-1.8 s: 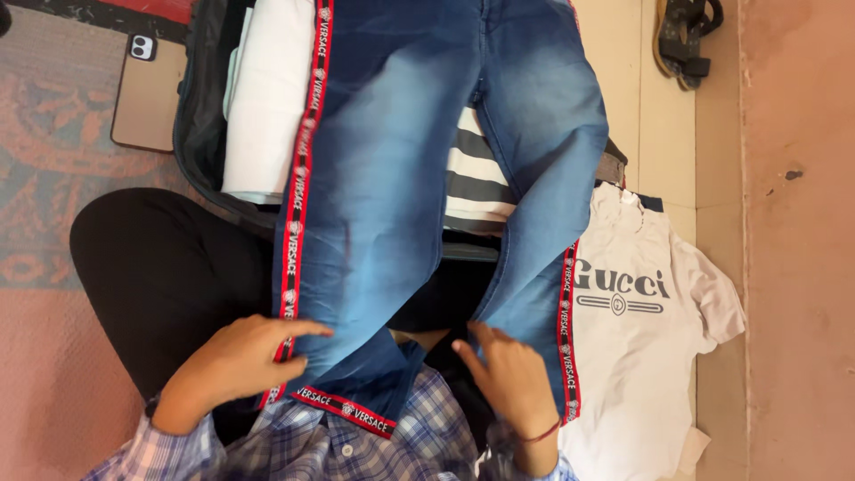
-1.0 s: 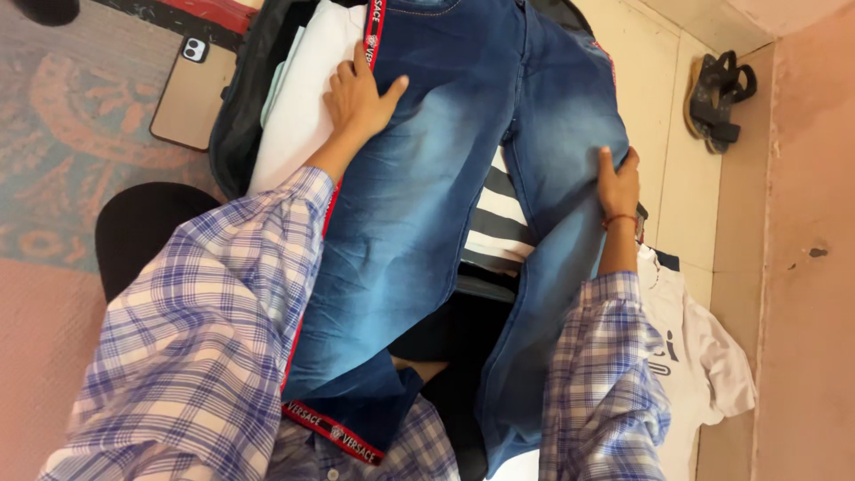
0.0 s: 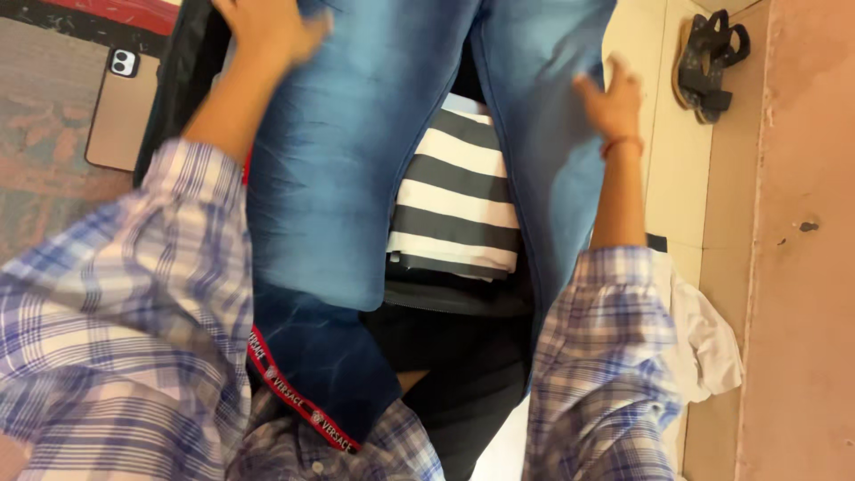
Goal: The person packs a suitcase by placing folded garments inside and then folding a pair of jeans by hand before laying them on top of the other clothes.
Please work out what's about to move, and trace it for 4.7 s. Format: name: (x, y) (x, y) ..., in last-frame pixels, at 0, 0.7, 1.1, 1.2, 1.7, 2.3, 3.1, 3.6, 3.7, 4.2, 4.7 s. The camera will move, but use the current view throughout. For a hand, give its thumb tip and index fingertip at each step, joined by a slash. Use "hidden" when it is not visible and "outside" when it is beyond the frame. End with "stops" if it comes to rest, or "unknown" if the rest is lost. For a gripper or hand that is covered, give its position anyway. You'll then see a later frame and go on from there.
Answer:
blue jeans with red side stripes: (401, 94) (384, 149) (387, 174) (387, 182) (385, 196) (415, 158) (415, 157) (410, 165) (411, 168) (409, 183) (388, 205)
left hand: (328, 52)/outside (311, 335)/(315, 299) (289, 331)/(282, 332) (281, 338)/(270, 342) (272, 288)/(247, 309) (337, 156)/(300, 98) (317, 149)/(283, 106) (323, 154)/(289, 111) (323, 155)/(291, 114) (337, 164)/(315, 117) (478, 302)/(501, 254)
right hand: (578, 76)/(615, 51) (552, 322)/(577, 306) (533, 385)/(547, 374) (526, 401)/(538, 392) (593, 371)/(611, 344) (604, 191)/(597, 194) (647, 198)/(640, 214) (585, 310)/(560, 303) (603, 319)/(585, 308) (587, 338)/(585, 328) (471, 323)/(492, 296)

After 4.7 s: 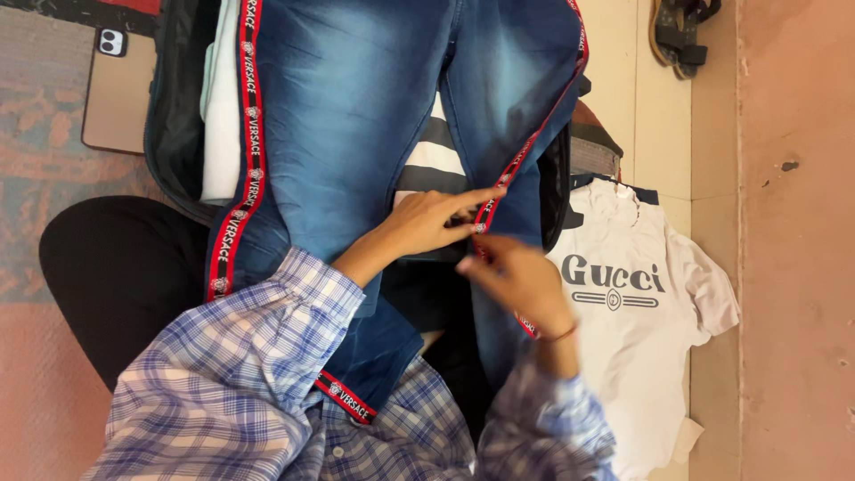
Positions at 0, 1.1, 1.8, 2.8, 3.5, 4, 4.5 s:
blue jeans with red side stripes: (387, 134) (349, 141) (324, 153) (345, 167) (356, 165) (356, 144) hidden
left hand: (478, 236)/(497, 188) (313, 201)/(303, 189) (261, 134)/(208, 71) (272, 105)/(257, 134) (295, 108)/(256, 77) (273, 28)/(263, 6) (373, 63)/(344, 36)
right hand: (472, 254)/(491, 229) (292, 40)/outside (380, 84)/(381, 84) (434, 124)/(432, 133) (448, 119)/(444, 116) (450, 60)/(474, 51) unknown

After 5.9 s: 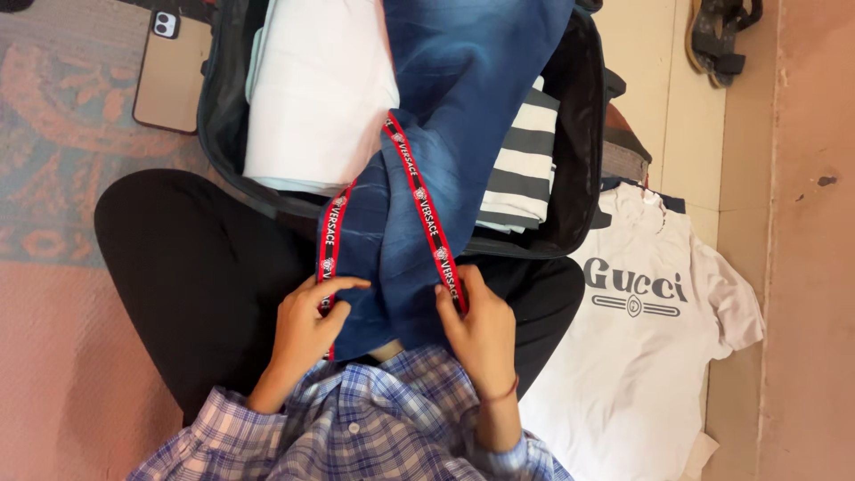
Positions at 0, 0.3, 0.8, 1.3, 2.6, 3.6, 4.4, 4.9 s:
blue jeans with red side stripes: (448, 134) (453, 145) (461, 172) (463, 169) (461, 139) (445, 128) (434, 128) (440, 139)
left hand: (347, 303)/(361, 280) (341, 297)/(346, 315) (347, 343)/(375, 330) (465, 419)/(422, 424) (428, 31)/outside (439, 221)/(415, 179) (402, 275)/(355, 230) (400, 282)/(405, 258)
right hand: (430, 289)/(444, 282) (319, 419)/(334, 331) (487, 305)/(496, 294) (559, 285)/(568, 276) (511, 259)/(520, 237) (512, 307)/(541, 280) (464, 303)/(506, 280) (498, 287)/(513, 268)

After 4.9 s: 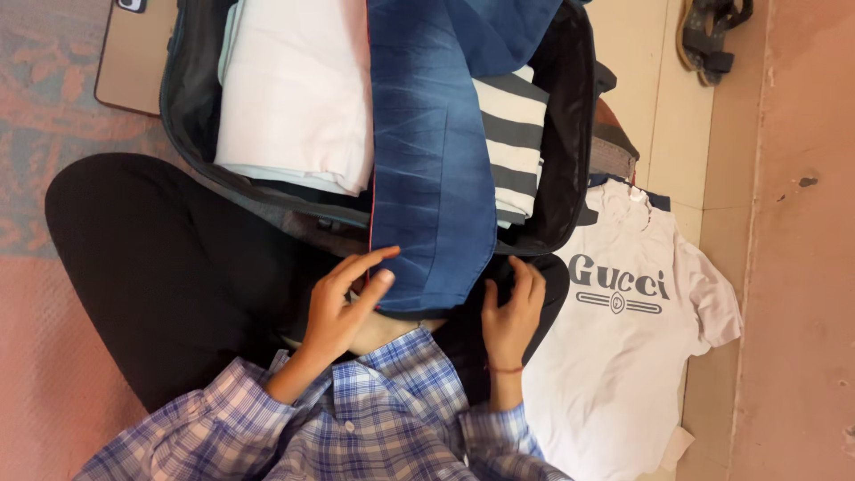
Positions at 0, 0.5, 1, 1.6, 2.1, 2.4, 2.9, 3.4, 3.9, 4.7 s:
blue jeans with red side stripes: (430, 127) (417, 142) (422, 166) (443, 198) (448, 184) (449, 181) (441, 171) (444, 173) (444, 173) (453, 115)
left hand: (387, 275)/(392, 250) (343, 311)/(369, 261) (370, 266)/(404, 259) (397, 371)/(420, 370) (408, 259)/(390, 308) (427, 331)/(388, 322) (402, 276)/(377, 229) (356, 293)/(385, 249) (361, 230)/(419, 220) (398, 177)/(367, 193)
right hand: (486, 281)/(502, 263) (454, 290)/(466, 262) (461, 334)/(473, 309) (503, 433)/(511, 415) (536, 322)/(534, 295) (520, 286)/(509, 265) (472, 310)/(505, 263) (479, 313)/(485, 278) (462, 333)/(495, 278) (495, 189)/(505, 183)

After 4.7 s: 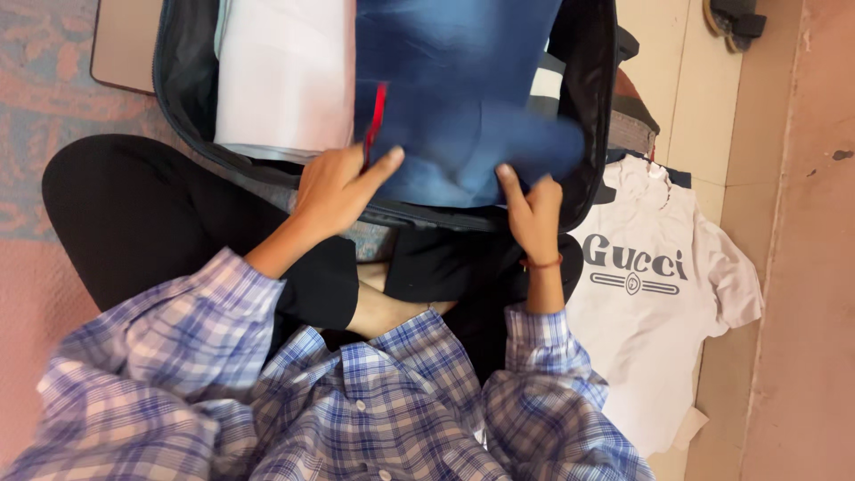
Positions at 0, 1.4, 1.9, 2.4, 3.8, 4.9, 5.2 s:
blue jeans with red side stripes: (457, 94) (446, 87) (454, 81) (456, 64) (454, 29) (455, 28) (465, 28)
left hand: (401, 161)/(369, 178) (407, 182)/(430, 147) (422, 178)/(428, 144) (417, 177)/(417, 142) (396, 59)/(374, 57) (380, 60)/(347, 28) (396, 74)/(355, 62)
right hand: (503, 171)/(513, 165) (484, 172)/(522, 121) (516, 117)/(538, 68) (508, 120)/(499, 92) (501, 102)/(494, 91) (488, 96)/(516, 75) (509, 66)/(528, 80)

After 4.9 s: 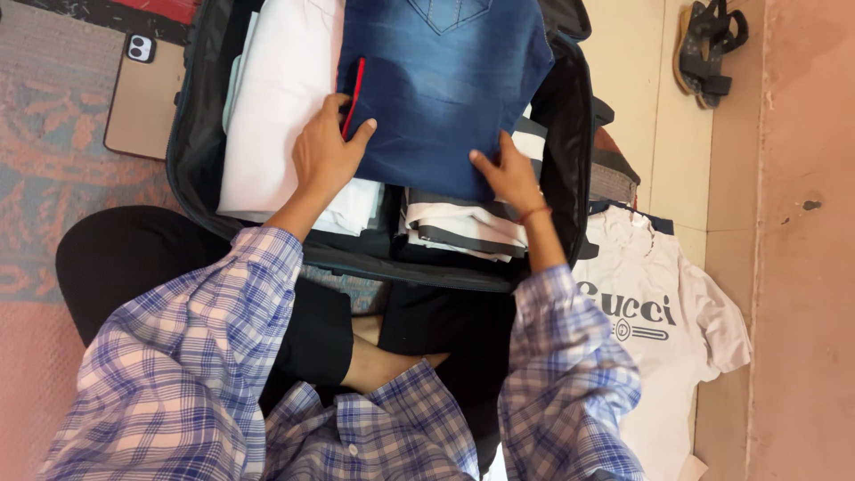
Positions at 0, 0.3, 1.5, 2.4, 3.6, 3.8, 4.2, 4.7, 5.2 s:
blue jeans with red side stripes: (441, 94) (450, 93) (425, 110) (427, 108) (424, 99) (426, 98) (428, 100) (429, 101) (422, 101)
left hand: (373, 124)/(343, 97) (388, 135)/(350, 125) (355, 131)/(316, 84) (362, 104)/(341, 117) (369, 100)/(359, 86) (382, 128)/(360, 128) (386, 135)/(385, 104) (376, 110)/(359, 88) (370, 117)/(358, 105)
right hand: (473, 150)/(499, 130) (492, 123)/(510, 133) (484, 143)/(490, 142) (478, 129)/(489, 126) (462, 150)/(462, 137) (464, 131)/(464, 117) (482, 142)/(483, 119) (482, 136)/(486, 124) (466, 138)/(472, 120)

